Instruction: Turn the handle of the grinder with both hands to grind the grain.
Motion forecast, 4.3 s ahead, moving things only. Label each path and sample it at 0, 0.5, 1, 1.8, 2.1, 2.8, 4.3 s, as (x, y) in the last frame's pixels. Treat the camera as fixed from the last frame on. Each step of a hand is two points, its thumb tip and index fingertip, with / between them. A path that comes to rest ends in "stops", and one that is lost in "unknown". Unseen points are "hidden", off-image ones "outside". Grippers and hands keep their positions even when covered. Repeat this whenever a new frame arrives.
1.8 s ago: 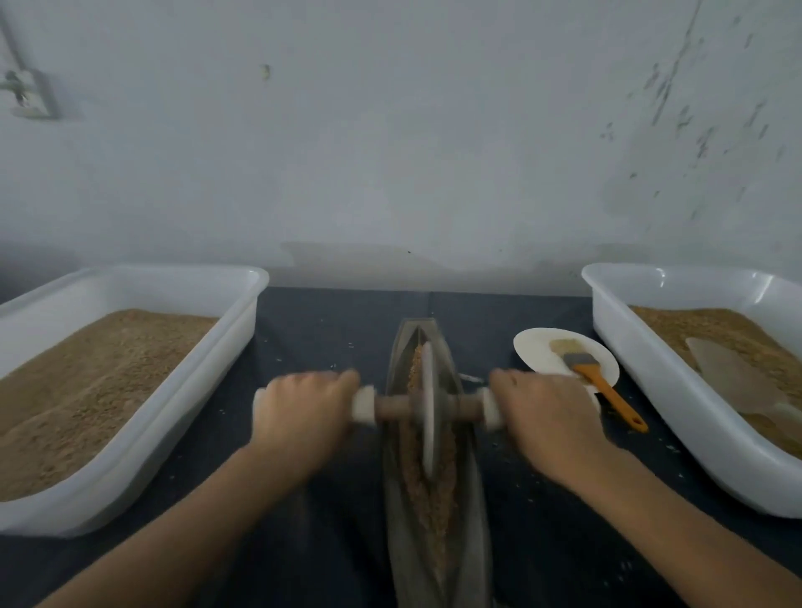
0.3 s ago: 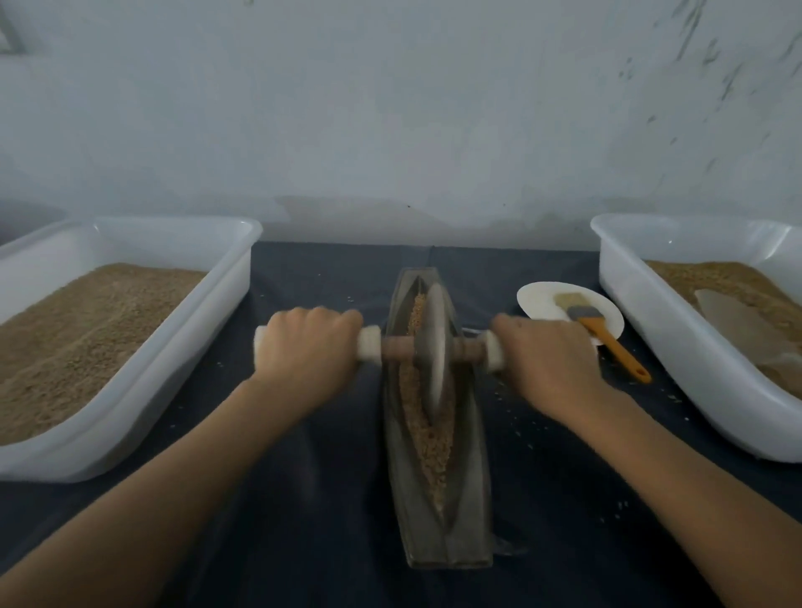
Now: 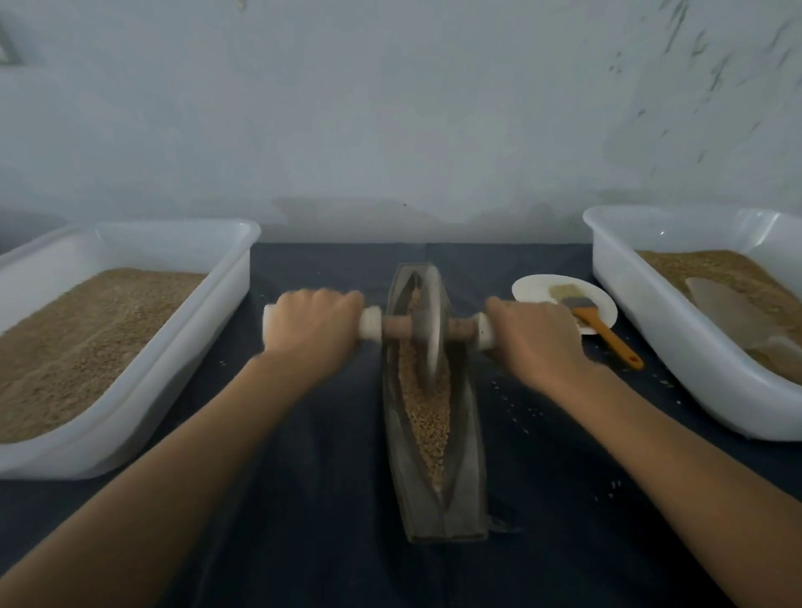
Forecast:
metal grinding wheel with wooden handles: (430, 327) (420, 318) (438, 408) (447, 394) (425, 295) (428, 301) (428, 303)
left hand: (353, 323)/(345, 318) (356, 314)/(342, 316) (319, 447)/(324, 407) (328, 410)/(331, 385) (358, 290)/(351, 288) (357, 290)/(353, 290) (354, 296)/(349, 291)
right hand: (486, 345)/(496, 325) (481, 326)/(483, 306) (510, 435)/(507, 397) (500, 425)/(509, 393) (477, 310)/(480, 290) (472, 315)/(482, 298) (482, 316)/(493, 297)

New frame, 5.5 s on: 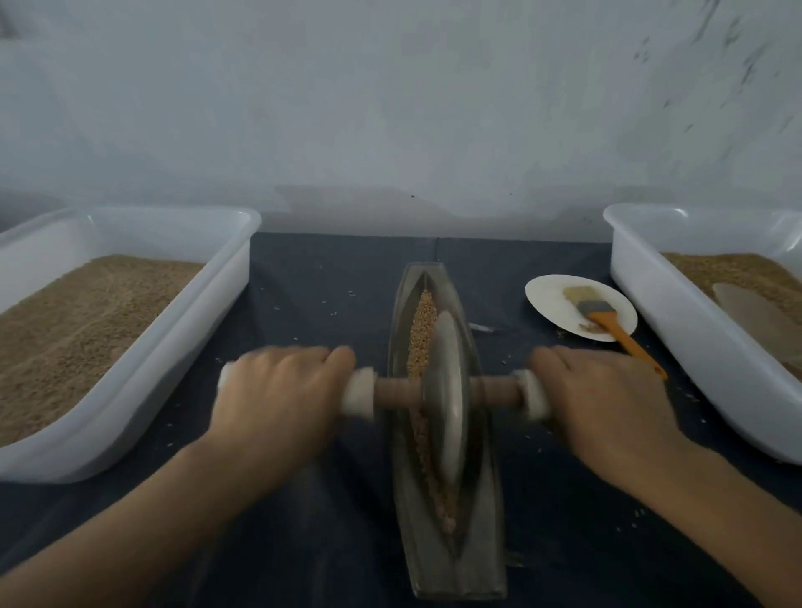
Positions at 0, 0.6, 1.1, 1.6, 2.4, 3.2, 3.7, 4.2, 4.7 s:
metal grinding wheel with wooden handles: (447, 394) (450, 425) (439, 321) (435, 322) (437, 300) (439, 298) (449, 395) (450, 405) (426, 302)
left hand: (318, 425)/(321, 397) (309, 463)/(308, 426) (356, 316)/(345, 308) (354, 324)/(340, 318) (358, 299)/(347, 294) (361, 290)/(350, 283) (325, 420)/(319, 396) (341, 419)/(331, 394) (362, 305)/(350, 301)
right hand: (561, 436)/(553, 398) (584, 465)/(569, 421) (506, 336)/(516, 318) (520, 351)/(523, 325) (499, 313)/(511, 298) (495, 307)/(509, 294) (554, 434)/(549, 394) (562, 450)/(559, 409) (501, 314)/(502, 293)

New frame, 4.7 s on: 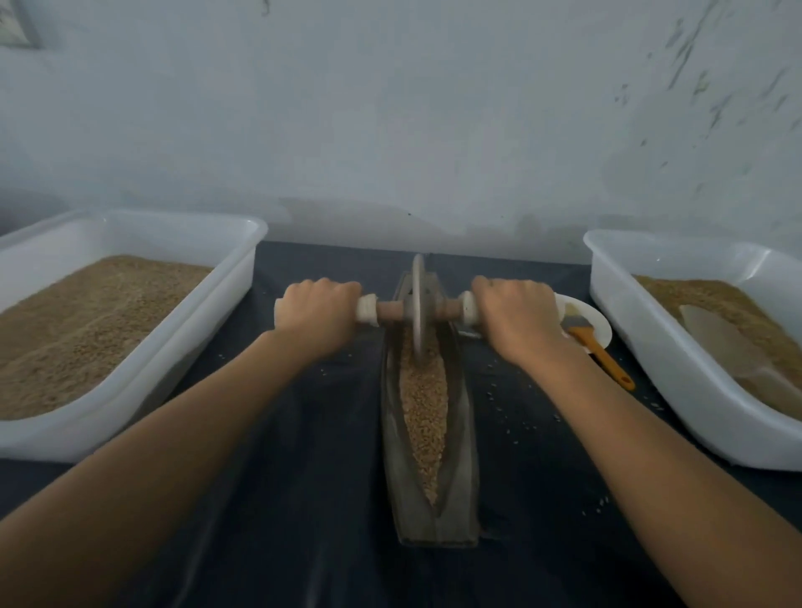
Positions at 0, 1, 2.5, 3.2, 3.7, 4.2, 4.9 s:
metal grinding wheel with wooden handles: (419, 310) (443, 421) (443, 422) (437, 406) (423, 311) (435, 382) (436, 401)
left hand: (360, 310)/(348, 306) (310, 432)/(310, 408) (311, 439)/(323, 409) (331, 409)/(319, 396) (357, 310)/(345, 303) (322, 410)/(330, 379) (320, 429)/(329, 390)
right hand: (487, 323)/(489, 304) (540, 480)/(534, 425) (535, 476)/(532, 427) (540, 447)/(535, 411) (491, 329)/(493, 309) (508, 408)/(502, 379) (506, 423)/(502, 394)

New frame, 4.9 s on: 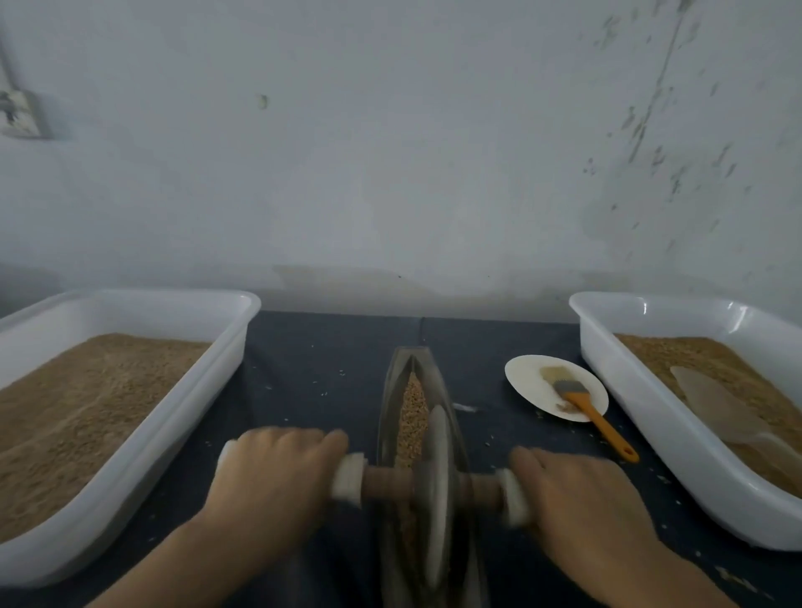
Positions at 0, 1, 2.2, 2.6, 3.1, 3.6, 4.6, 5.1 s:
metal grinding wheel with wooden handles: (436, 490) (427, 385) (434, 475) (423, 430) (419, 399) (435, 506) (414, 379) (435, 500)
left hand: (313, 529)/(322, 485) (345, 375)/(342, 368) (337, 490)/(333, 460) (343, 433)/(335, 416) (350, 395)/(337, 390) (305, 562)/(312, 512) (353, 382)/(344, 380) (314, 545)/(319, 503)
right hand: (512, 512)/(504, 479) (475, 400)/(484, 385) (502, 490)/(496, 461) (488, 454)/(488, 426) (478, 412)/(478, 390) (512, 533)/(497, 488) (469, 387)/(470, 370) (501, 522)/(496, 484)

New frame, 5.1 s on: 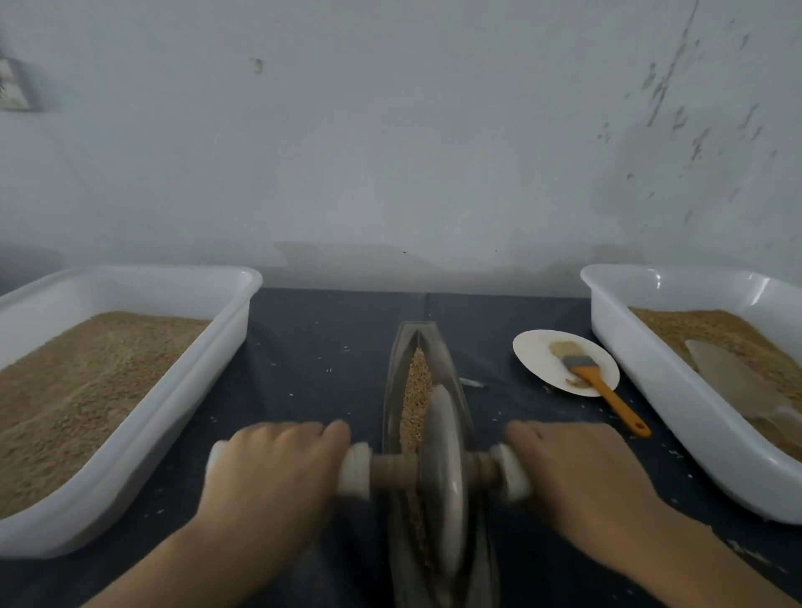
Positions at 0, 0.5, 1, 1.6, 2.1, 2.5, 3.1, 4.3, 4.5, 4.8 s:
metal grinding wheel with wooden handles: (442, 474) (436, 431) (425, 351) (432, 397) (449, 489) (420, 358) (425, 373) (450, 486) (437, 401) (427, 392)
left hand: (321, 518)/(324, 478) (339, 455)/(336, 430) (355, 349)/(346, 348) (350, 394)/(341, 387) (313, 521)/(315, 497) (356, 355)/(342, 355) (352, 368)/(340, 363) (315, 538)/(320, 494) (356, 397)/(352, 383) (355, 393)/(346, 382)
right hand: (509, 495)/(504, 458) (502, 461)/(500, 427) (474, 360)/(478, 340) (496, 431)/(496, 399) (534, 557)/(511, 483) (475, 367)/(478, 344) (486, 395)/(487, 370) (507, 488)/(493, 453) (479, 417)/(482, 392) (479, 402)/(476, 376)

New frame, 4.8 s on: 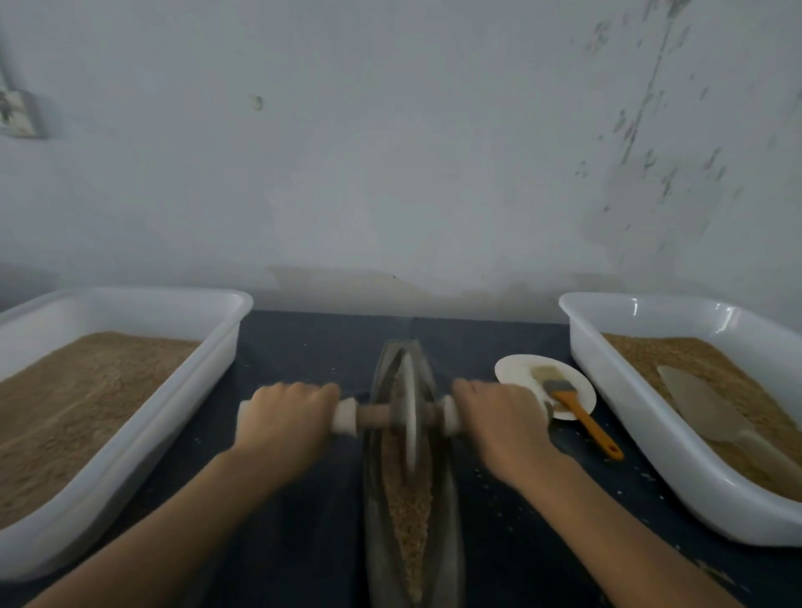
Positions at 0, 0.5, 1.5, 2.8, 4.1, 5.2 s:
metal grinding wheel with wooden handles: (409, 415) (407, 394) (416, 415) (404, 372) (419, 465) (403, 408)
left hand: (339, 415)/(329, 404) (346, 393)/(334, 386) (344, 411)/(340, 397) (345, 367)/(335, 365) (293, 504)/(303, 471) (342, 409)/(333, 404)
right hand: (459, 425)/(456, 400) (456, 405)/(455, 383) (456, 426)/(462, 401) (452, 390)/(456, 365) (493, 485)/(485, 451) (464, 414)/(459, 392)

